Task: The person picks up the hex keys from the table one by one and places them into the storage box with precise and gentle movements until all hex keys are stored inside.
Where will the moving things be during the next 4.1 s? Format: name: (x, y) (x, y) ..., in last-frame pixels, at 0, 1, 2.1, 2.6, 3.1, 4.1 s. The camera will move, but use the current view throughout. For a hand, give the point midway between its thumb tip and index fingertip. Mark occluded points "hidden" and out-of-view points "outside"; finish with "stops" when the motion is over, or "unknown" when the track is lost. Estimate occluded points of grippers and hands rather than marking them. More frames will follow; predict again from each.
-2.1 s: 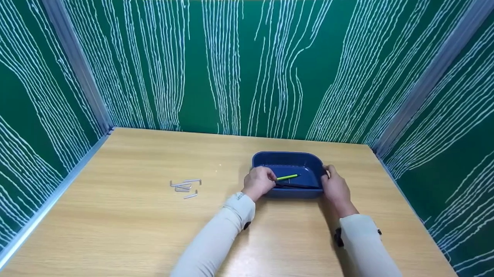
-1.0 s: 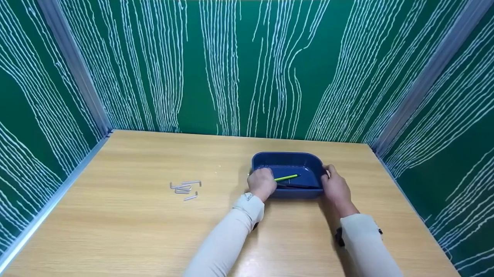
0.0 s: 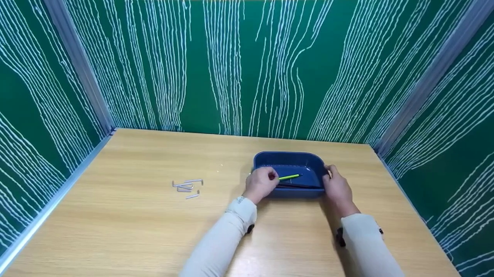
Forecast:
left hand: (287, 177) (271, 169) (204, 162) (192, 177) (188, 183) (184, 186)

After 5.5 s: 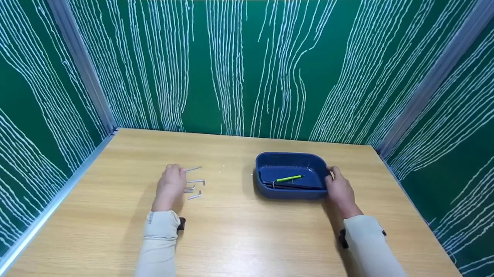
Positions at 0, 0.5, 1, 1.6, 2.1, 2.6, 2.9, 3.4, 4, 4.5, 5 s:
silver hex key: (191, 169) (218, 170) (244, 174) (276, 178) (281, 181) (279, 185) (280, 186) (281, 187) (281, 187) (283, 187) hidden
left hand: (195, 169) (221, 169) (246, 173) (277, 175) (282, 178) stops

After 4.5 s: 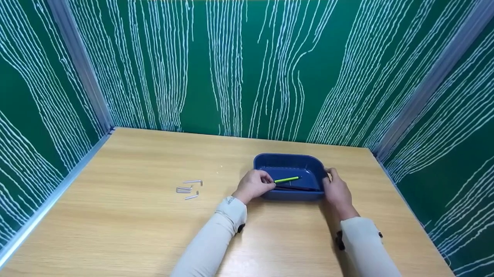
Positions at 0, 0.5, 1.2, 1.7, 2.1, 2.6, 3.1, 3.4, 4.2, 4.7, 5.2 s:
left hand: (283, 183) (282, 180) (258, 169) (237, 169) (217, 171) (205, 175) (201, 178) stops

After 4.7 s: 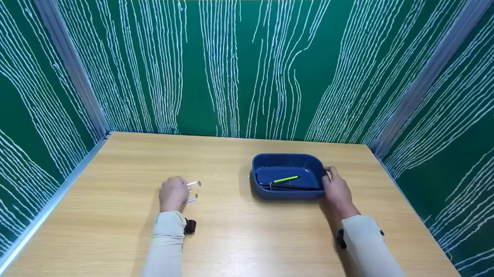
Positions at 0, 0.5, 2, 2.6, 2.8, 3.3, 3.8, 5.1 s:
silver hex key: (192, 183) (192, 182) (202, 176) (207, 169) (211, 169) (226, 170) (243, 172) (274, 186)
left hand: (198, 185) (197, 183) (209, 172) (214, 167) (218, 168) (230, 170) (246, 170) (276, 180)

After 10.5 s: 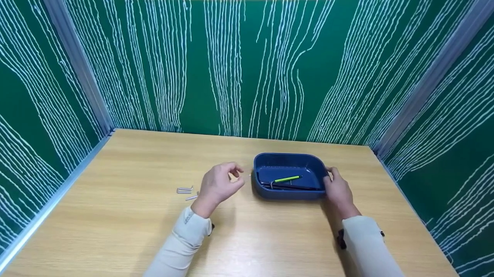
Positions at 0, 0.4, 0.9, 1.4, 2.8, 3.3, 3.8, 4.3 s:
small silver hex key: (192, 198) hidden hidden hidden hidden (214, 187) (236, 187) (253, 185)
left hand: (253, 173) (234, 179) (215, 190) (208, 193) (207, 193) (225, 185) (247, 187) (263, 186)

